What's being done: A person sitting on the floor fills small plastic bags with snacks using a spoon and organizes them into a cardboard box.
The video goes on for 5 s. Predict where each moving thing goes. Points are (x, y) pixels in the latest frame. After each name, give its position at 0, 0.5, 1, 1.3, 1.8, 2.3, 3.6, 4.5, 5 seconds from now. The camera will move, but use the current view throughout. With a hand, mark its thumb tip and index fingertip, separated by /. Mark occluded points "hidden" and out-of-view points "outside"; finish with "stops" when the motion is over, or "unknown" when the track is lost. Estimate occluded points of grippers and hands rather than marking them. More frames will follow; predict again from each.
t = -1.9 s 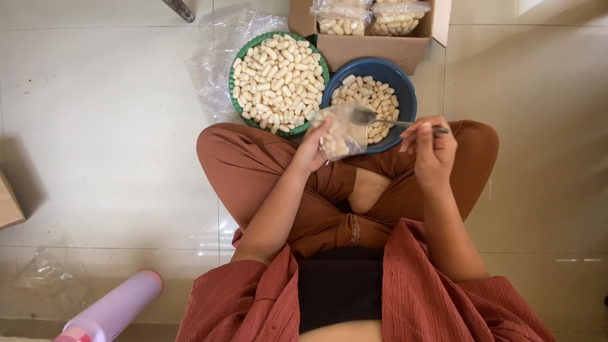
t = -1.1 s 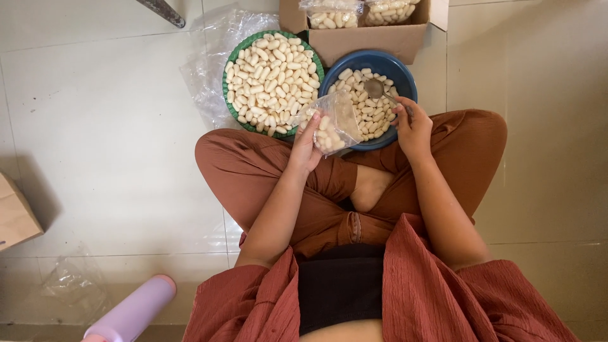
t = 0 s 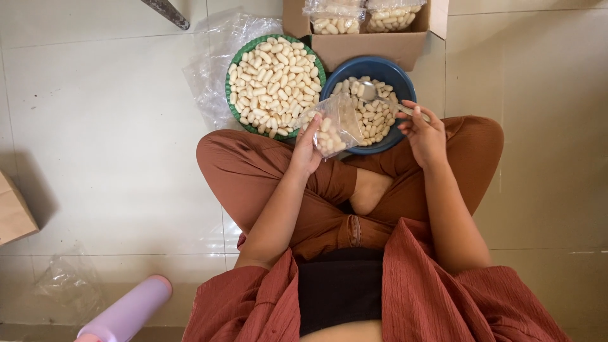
small clear plastic snack bag: (333, 127) (332, 127) (328, 131) (331, 129) (331, 129) (339, 130) (350, 144) (338, 127) (332, 121)
metal spoon: (390, 103) (404, 114) (389, 118) (395, 117) (378, 127) (370, 137) (397, 121) (364, 142) (370, 135)
left hand: (317, 106)/(322, 119) (310, 101)/(323, 115) (309, 104)/(322, 116) (310, 102)/(321, 119) (312, 103)/(330, 112) (322, 120)/(334, 120) (340, 137)/(351, 124) (328, 122)/(328, 122) (325, 117)/(323, 119)
right hand: (417, 107)/(407, 102) (440, 114)/(427, 108) (429, 120)/(414, 113) (438, 119)/(423, 112) (404, 137)/(391, 130) (392, 142)/(381, 140) (447, 108)/(424, 110) (380, 149)/(377, 145) (399, 137)/(394, 138)

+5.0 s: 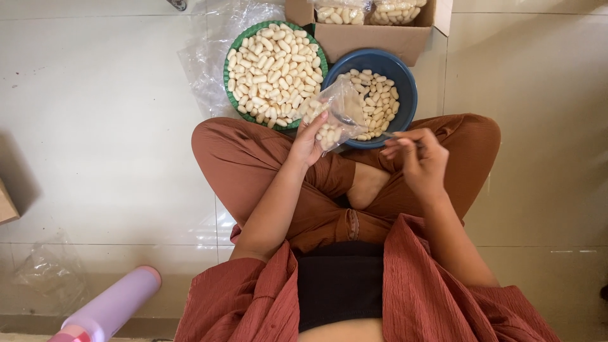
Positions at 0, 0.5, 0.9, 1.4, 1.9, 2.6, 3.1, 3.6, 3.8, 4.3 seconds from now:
small clear plastic snack bag: (333, 115) (332, 114) (335, 115) (333, 119) (331, 120) (342, 132) (345, 141) (338, 124) stops
metal spoon: (372, 130) (411, 96) (390, 92) (398, 95) (408, 117) (395, 134) (390, 122) (369, 141) stops
left hand: (327, 110)/(324, 112) (328, 110)/(321, 108) (333, 110)/(324, 109) (329, 109)/(324, 108) (328, 109)/(322, 110) (334, 123)/(344, 106) (340, 130)/(352, 115) (328, 120)/(330, 114) (331, 120)/(333, 117) (331, 116)/(330, 113)
right hand: (402, 134)/(397, 135) (426, 98)/(420, 101) (408, 98)/(400, 96) (424, 103)/(412, 100) (447, 131)/(431, 127) (437, 131)/(420, 128) (435, 107)/(413, 114) (389, 152)/(385, 147) (395, 156)/(387, 151) (397, 147)/(387, 145)

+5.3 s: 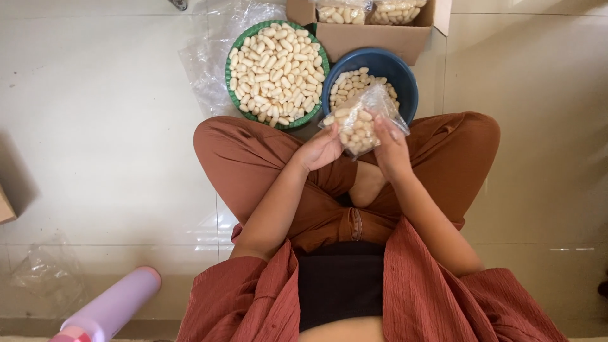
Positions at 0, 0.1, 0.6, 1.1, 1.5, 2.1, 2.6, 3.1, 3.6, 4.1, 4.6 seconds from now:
small clear plastic snack bag: (363, 122) (369, 123) (356, 133) (378, 108) (360, 137) (355, 132) (347, 110) (348, 118) (332, 115) (327, 118) (328, 120)
metal spoon: hidden hidden (378, 101) (378, 101) (378, 101) (378, 101) (378, 101) (378, 101) (378, 101) (396, 104) (395, 97)
left hand: (338, 119)/(355, 112) (333, 117)/(351, 109) (343, 119)/(345, 117) (327, 105)/(346, 107) (361, 131)/(358, 138) (356, 114)/(350, 134) (333, 111)/(341, 111) (333, 107)/(341, 110) (309, 99)/(331, 101) stops
right hand: (377, 116)/(367, 108) (383, 114)/(377, 116) (364, 122)/(364, 127) (400, 102)/(392, 109) (364, 127)/(368, 132) (373, 117)/(373, 120) (364, 127)/(381, 110) (370, 119)/(366, 119) (376, 131)/(378, 118) (369, 114)/(375, 110) (406, 103)/(392, 96)

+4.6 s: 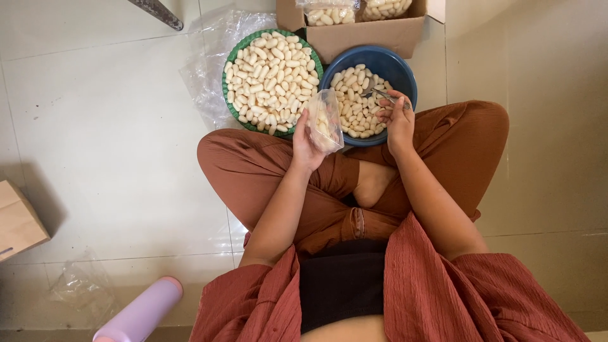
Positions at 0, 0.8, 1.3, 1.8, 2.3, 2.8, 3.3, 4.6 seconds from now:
small clear plastic snack bag: (325, 122) (330, 120) (331, 124) (334, 123) (335, 122) (347, 139) (345, 137) (332, 115)
metal spoon: (384, 95) (418, 109) (353, 138) (351, 143) (359, 137) (397, 126) (387, 123) (384, 124)
left hand: (304, 108)/(323, 105) (308, 104)/(325, 104) (307, 104)/(327, 110) (311, 108)/(332, 112) (331, 120)/(328, 119) (334, 118)/(355, 126) (345, 128)/(352, 126) (315, 105)/(326, 109)
right hand: (404, 98)/(389, 92) (473, 111)/(446, 102) (383, 148)/(366, 139) (364, 150)/(359, 147) (389, 141)/(376, 142) (446, 105)/(425, 116) (428, 102)/(412, 112) (379, 140)/(377, 126)

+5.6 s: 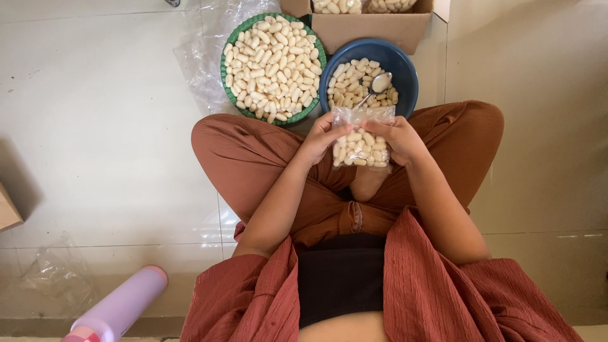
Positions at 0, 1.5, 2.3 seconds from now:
small clear plastic snack bag: (362, 138) (364, 126) (363, 134)
left hand: (352, 127)/(350, 119) (358, 142)/(357, 134) (359, 142)/(359, 125)
right hand: (362, 121)/(367, 129) (362, 138)/(372, 122) (370, 112)/(374, 118)

